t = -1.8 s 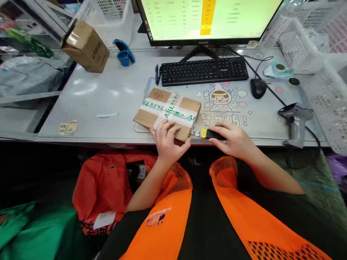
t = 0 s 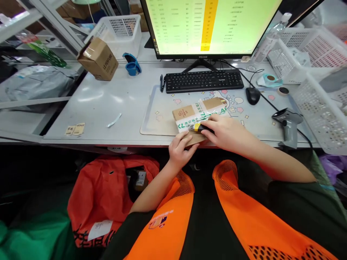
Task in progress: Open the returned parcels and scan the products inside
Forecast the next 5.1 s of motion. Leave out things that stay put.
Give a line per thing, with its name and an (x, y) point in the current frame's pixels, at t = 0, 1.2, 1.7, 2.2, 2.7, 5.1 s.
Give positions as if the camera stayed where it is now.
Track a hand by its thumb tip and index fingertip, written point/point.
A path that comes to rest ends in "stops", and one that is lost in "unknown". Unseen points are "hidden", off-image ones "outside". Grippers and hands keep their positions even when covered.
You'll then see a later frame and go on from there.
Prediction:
taped flat cardboard box: (200, 118) (201, 122) (203, 123) (193, 121) (202, 128) hidden
black and yellow utility knife: (203, 128) (244, 117) (258, 121) stops
left hand: (198, 144)/(192, 138) (192, 142)/(191, 137) (200, 121)/(206, 107) (187, 89)/(185, 93) (195, 113)/(196, 108) unknown
right hand: (203, 130)/(202, 127) (240, 119)/(241, 116) (225, 115)/(229, 104) (217, 123)/(215, 111) (232, 155)/(229, 145) unknown

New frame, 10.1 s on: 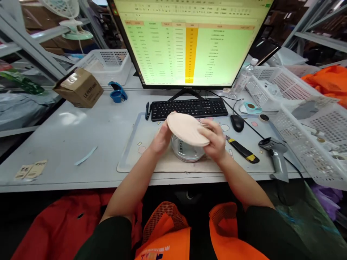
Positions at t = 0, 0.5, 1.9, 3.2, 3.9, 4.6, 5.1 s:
clear zip pouch with pale blue trim: (188, 147) (188, 147) hidden (192, 149) (187, 150) (186, 145) (198, 122)
beige adhesive bra cups: (188, 129) (182, 129) (183, 141) (227, 149) (223, 153) (195, 148) (195, 124)
left hand: (169, 123)/(182, 116) (179, 132)/(177, 114) (169, 121)/(165, 115) (189, 135)/(185, 134) (185, 132)/(183, 131) (183, 130)/(182, 130) (181, 126)/(177, 112)
right hand: (199, 137)/(195, 131) (183, 147)/(192, 119) (193, 145)/(187, 138) (230, 152)/(230, 143) (219, 153)/(218, 145) (196, 147)/(198, 143) (199, 116)/(197, 110)

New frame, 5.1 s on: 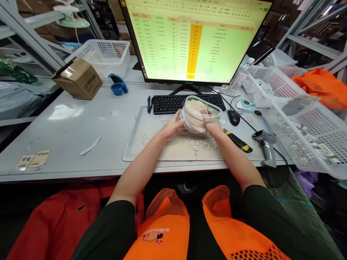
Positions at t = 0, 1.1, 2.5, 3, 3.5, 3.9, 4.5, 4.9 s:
clear zip pouch with pale blue trim: (201, 114) (192, 114) (183, 219) (167, 214) (173, 181) (169, 154) (144, 143) (129, 136)
beige adhesive bra cups: (197, 116) (191, 114) (182, 217) (167, 213) (174, 182) (169, 154) (144, 143) (129, 136)
left hand: (185, 117)/(180, 106) (176, 113)/(182, 110) (189, 200)/(195, 190) (152, 194)/(154, 188) (166, 183)/(164, 165) (163, 150)/(160, 147) unknown
right hand: (202, 109)/(198, 104) (199, 119)/(199, 110) (193, 192)/(194, 193) (193, 220)/(197, 223) (202, 174)/(204, 178) (190, 168)/(191, 170) (227, 114)/(233, 107) (226, 118)/(229, 111)

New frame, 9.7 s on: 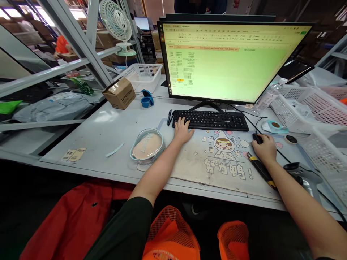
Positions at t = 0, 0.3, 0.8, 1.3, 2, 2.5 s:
left hand: (193, 130)/(189, 121) (193, 130)/(189, 121) (196, 130)/(192, 122) (194, 129)/(190, 121) (200, 127)/(199, 120) (154, 154)/(144, 144)
right hand: (254, 141)/(256, 135) (254, 141)/(256, 135) (255, 140)/(258, 134) (255, 140)/(259, 134) (256, 140)/(259, 134) (275, 134)/(274, 130)

